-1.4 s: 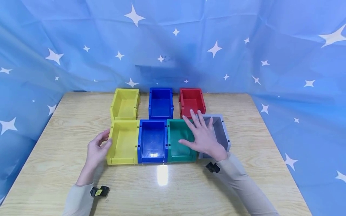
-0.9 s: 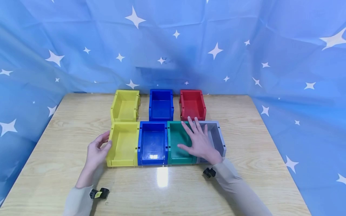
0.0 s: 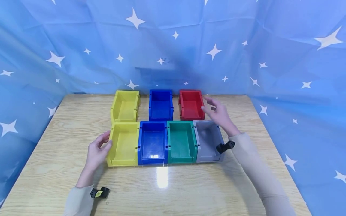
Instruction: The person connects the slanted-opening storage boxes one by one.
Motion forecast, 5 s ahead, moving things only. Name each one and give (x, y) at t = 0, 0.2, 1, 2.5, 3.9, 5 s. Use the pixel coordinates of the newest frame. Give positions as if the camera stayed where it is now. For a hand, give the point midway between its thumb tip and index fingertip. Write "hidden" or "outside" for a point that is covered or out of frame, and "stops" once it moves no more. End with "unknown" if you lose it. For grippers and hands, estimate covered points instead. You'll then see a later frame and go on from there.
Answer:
red storage box: (192, 105) (192, 105) (192, 105) (201, 105) (240, 114) (241, 135)
right hand: (207, 102) (210, 96) (206, 95) (215, 96) (258, 103) (259, 124)

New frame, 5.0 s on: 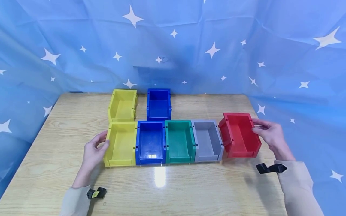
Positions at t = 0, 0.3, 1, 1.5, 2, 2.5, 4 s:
red storage box: (240, 135) (238, 135) (237, 136) (237, 136) (237, 137) (236, 139) (229, 139)
right hand: (257, 123) (255, 123) (254, 123) (229, 117) (215, 124) (212, 128) (207, 128)

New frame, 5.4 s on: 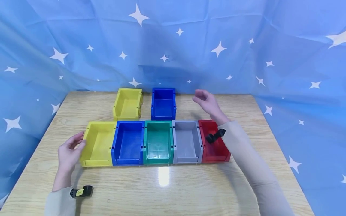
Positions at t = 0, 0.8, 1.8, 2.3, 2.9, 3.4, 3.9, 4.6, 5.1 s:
blue storage box: (163, 104) (163, 104) (163, 104) (171, 100) (194, 97) (223, 103) (246, 120) (249, 136) (247, 135)
right hand: (198, 95) (183, 92) (179, 96) (187, 91) (211, 87) (241, 93) (264, 110) (265, 125) (263, 125)

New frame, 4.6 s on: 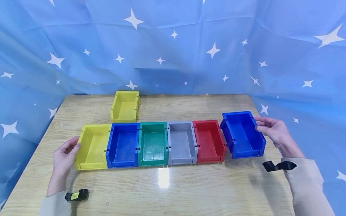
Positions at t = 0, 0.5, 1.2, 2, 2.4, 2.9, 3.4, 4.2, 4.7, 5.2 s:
right hand: (260, 123) (258, 124) (257, 125) (256, 125) (255, 119) (224, 116) (217, 121) (213, 124) stops

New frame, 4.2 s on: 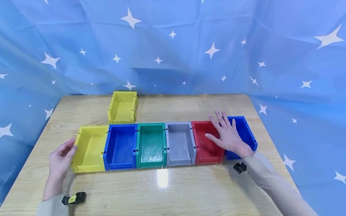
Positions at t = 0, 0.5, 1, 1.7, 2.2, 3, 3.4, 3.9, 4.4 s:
right hand: (212, 125) (212, 126) (212, 126) (211, 127) (211, 129) (217, 120) (217, 105) (191, 93) (166, 93)

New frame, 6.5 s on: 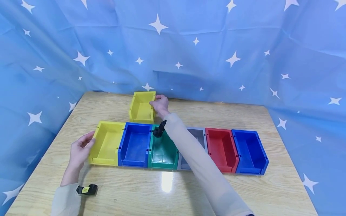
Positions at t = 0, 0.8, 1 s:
yellow storage box: (142, 107) (162, 98) (172, 97)
right hand: (157, 100) (179, 92) (188, 91)

